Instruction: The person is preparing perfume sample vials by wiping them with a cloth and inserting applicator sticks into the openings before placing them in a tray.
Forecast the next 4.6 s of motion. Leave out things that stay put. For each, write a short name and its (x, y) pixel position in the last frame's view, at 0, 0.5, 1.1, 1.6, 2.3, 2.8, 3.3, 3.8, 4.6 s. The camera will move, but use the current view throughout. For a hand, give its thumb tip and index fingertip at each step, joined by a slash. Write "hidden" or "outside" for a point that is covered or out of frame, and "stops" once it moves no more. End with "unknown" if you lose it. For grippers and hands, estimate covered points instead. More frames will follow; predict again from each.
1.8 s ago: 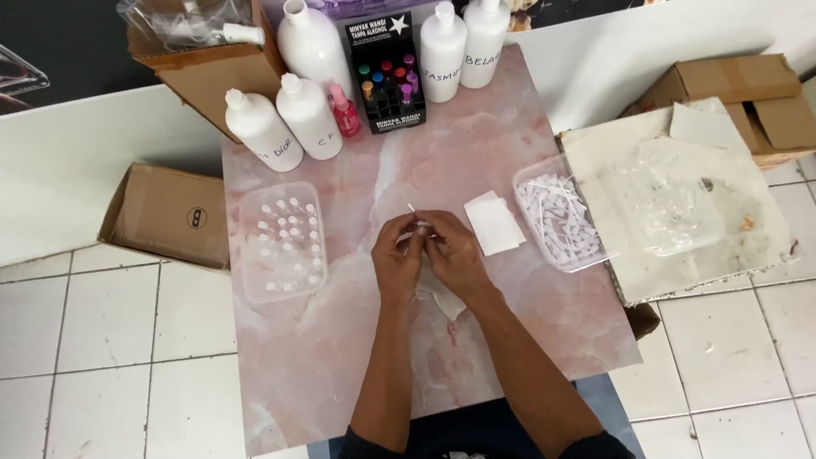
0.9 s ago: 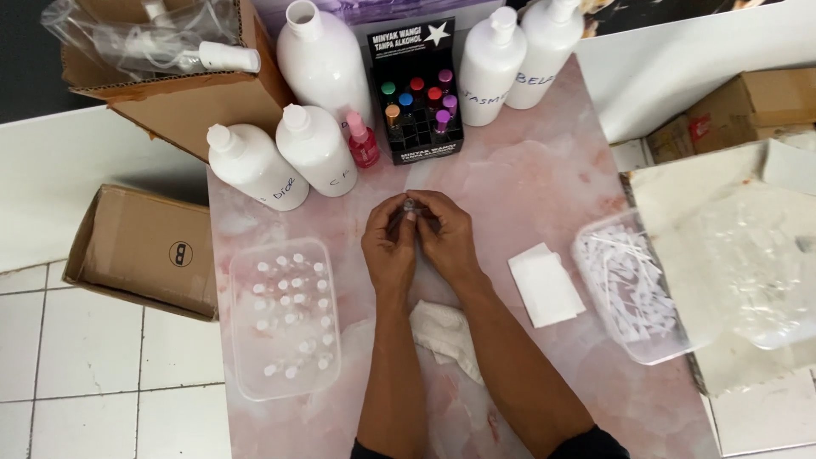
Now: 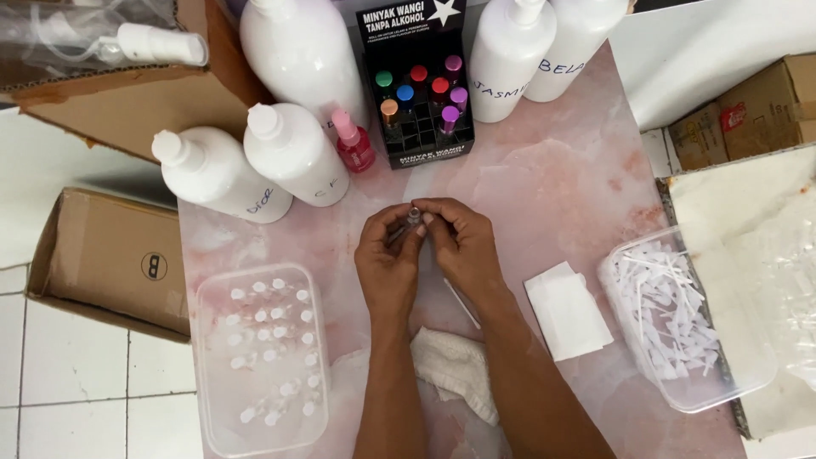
small clear glass vial: (412, 219) (413, 224) (418, 233) (406, 224) (379, 224) (414, 225) (403, 221) (386, 219) (418, 240)
off-white wiping cloth: (453, 367) (453, 367) (453, 367) (468, 352) (447, 260) (439, 252) (426, 249) (449, 225) (438, 243)
left hand: (421, 227)/(408, 206) (421, 228)/(409, 208) (422, 238)/(411, 221) (421, 234)/(407, 214) (396, 227)/(383, 211) (430, 233)/(413, 212) (416, 230)/(397, 211) (401, 229)/(382, 208) (419, 250)/(409, 232)
right hand: (431, 215)/(411, 205) (424, 217)/(411, 207) (417, 240)/(412, 221) (448, 334)/(461, 308) (452, 262)/(451, 253) (461, 215)/(440, 225) (427, 239)/(433, 225) (489, 213)/(482, 222) (445, 241)/(434, 228)

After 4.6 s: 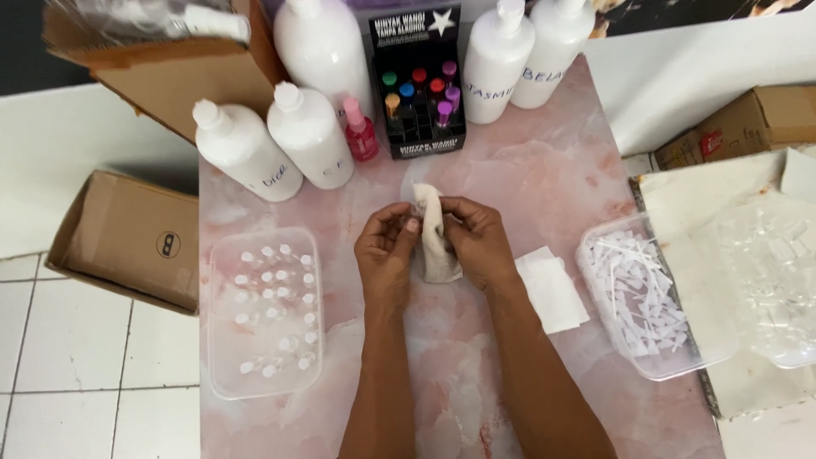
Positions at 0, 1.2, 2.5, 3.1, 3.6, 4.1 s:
left hand: (415, 219)/(407, 204) (420, 219)/(412, 203) (427, 217)/(419, 205) (431, 220)/(423, 206) (410, 212)/(416, 204) (426, 211)/(415, 202)
right hand: (439, 217)/(430, 205) (438, 201)/(435, 194) (426, 207)/(422, 199) (439, 199)/(433, 198) (422, 210)/(423, 207) (425, 205)/(427, 202)

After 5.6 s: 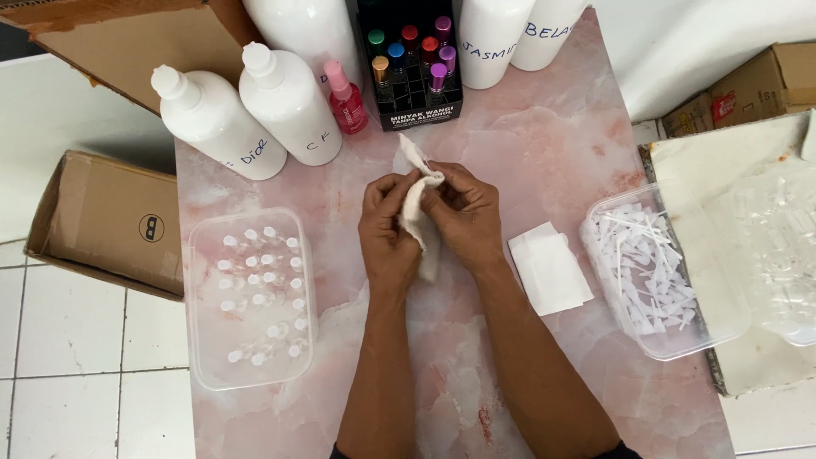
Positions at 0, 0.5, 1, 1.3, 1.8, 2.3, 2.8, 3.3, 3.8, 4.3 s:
small clear glass vial: hidden (390, 182) (393, 179) (405, 179) hidden hidden hidden hidden (382, 184) (394, 199)
off-white wiping cloth: (418, 208) (414, 212) (413, 203) (417, 195) (416, 194) (415, 212) (421, 221) (421, 221) (410, 222) (425, 236)
left hand: (416, 202)/(416, 170) (394, 190)/(384, 174) (402, 189)/(383, 168) (402, 190)/(397, 170) (417, 198)/(412, 173) (393, 193)/(406, 182) (407, 192)/(414, 189) (419, 204)/(423, 186) (392, 193)/(379, 172) (409, 200)/(407, 179)
right hand: (416, 190)/(421, 167) (413, 194)/(417, 181) (415, 197)/(414, 181) (422, 187)/(419, 177) (421, 182)/(426, 173) (418, 186)/(417, 183) (425, 181)/(421, 189) (418, 187)/(427, 174) (404, 200)/(396, 166) (409, 198)/(403, 198)

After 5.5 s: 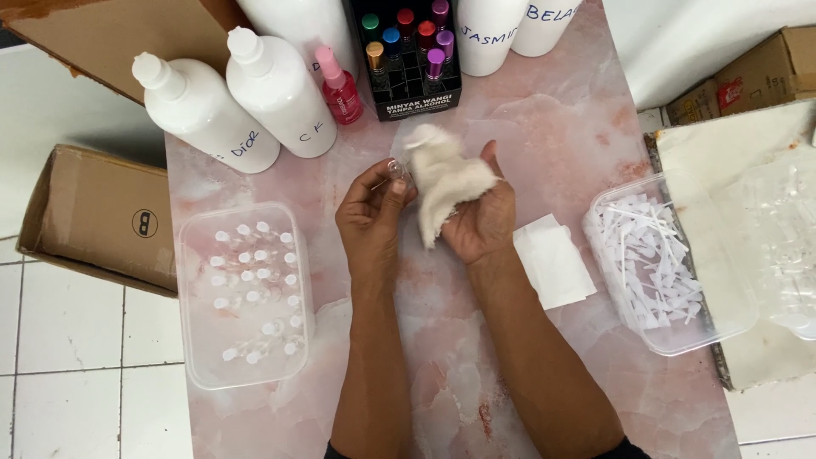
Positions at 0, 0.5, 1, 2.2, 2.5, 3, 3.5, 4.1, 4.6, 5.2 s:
off-white wiping cloth: (444, 181) (418, 187) (418, 204) (397, 182) (402, 181) (395, 201) (402, 194) (397, 178) (408, 185) (407, 182)
left hand: (403, 180)/(392, 162) (404, 182)/(393, 162) (415, 196)/(406, 174) (389, 178)/(388, 176) (382, 177)/(377, 176) (383, 184)/(391, 190) (397, 180)/(396, 185) (407, 190)/(388, 163) (412, 186)/(399, 158) (402, 180)/(389, 161)
right hand: (490, 148)/(442, 144) (449, 144)/(406, 158) (422, 174)/(416, 169) (405, 186)/(404, 159) (405, 185)/(408, 170) (406, 196)/(412, 175) (406, 195)/(401, 177) (407, 178)/(397, 178) (402, 191)/(408, 172) (414, 175)/(408, 185)

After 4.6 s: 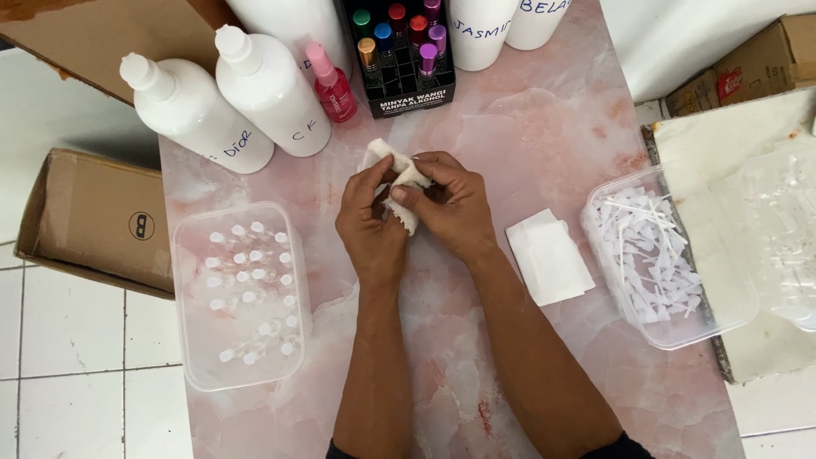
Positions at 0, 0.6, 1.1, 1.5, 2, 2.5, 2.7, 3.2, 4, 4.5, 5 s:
small clear glass vial: hidden hidden (389, 172) (373, 168) (397, 165) (395, 175) (402, 175) (377, 174) (378, 172) (379, 171) (406, 169)
off-white wiping cloth: (399, 184) (398, 181) (406, 192) (396, 189) (413, 198) (413, 196) (418, 193) (403, 214) (402, 190) (394, 188) (416, 185)
left hand: (404, 185)/(389, 157) (393, 179)/(379, 160) (398, 182)/(386, 161) (377, 176)/(372, 159) (394, 178)/(388, 160) (405, 188)/(398, 151) (410, 186)/(404, 159) (391, 176)/(374, 167) (398, 178)/(390, 158) (394, 178)/(374, 161) (408, 180)/(397, 156)
right hand: (393, 190)/(398, 171) (404, 174)/(399, 184) (406, 174)/(402, 178) (393, 189)/(393, 185) (412, 166)/(408, 158) (408, 168)/(402, 160) (417, 167)/(411, 158) (396, 179)/(389, 172) (405, 170)/(399, 154) (395, 178)/(389, 161) (421, 162)/(411, 148)

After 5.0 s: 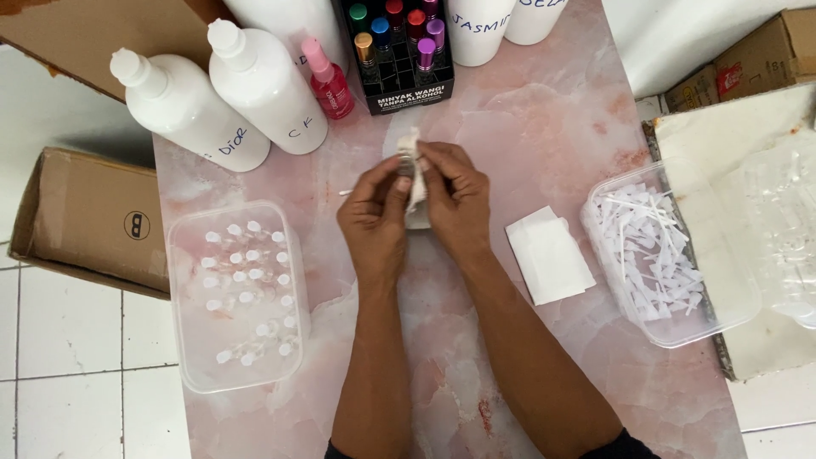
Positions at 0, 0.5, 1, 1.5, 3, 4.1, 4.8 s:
small clear glass vial: (404, 166) (365, 176) (373, 169) (402, 172) (384, 176) (380, 175) (388, 168)
off-white wiping cloth: (414, 182) (392, 192) (401, 196) (415, 188) (412, 205) stops
left hand: (406, 176)/(396, 152) (385, 179)/(370, 158) (389, 174)/(376, 152) (410, 178)/(398, 148) (403, 176)/(392, 156) (397, 180)/(394, 159) (379, 169)/(405, 161)
right hand: (419, 159)/(409, 144) (390, 181)/(388, 158) (397, 176)/(392, 162) (414, 163)/(404, 153) (399, 183)/(399, 159) (405, 167)/(394, 170) (417, 163)/(400, 173)

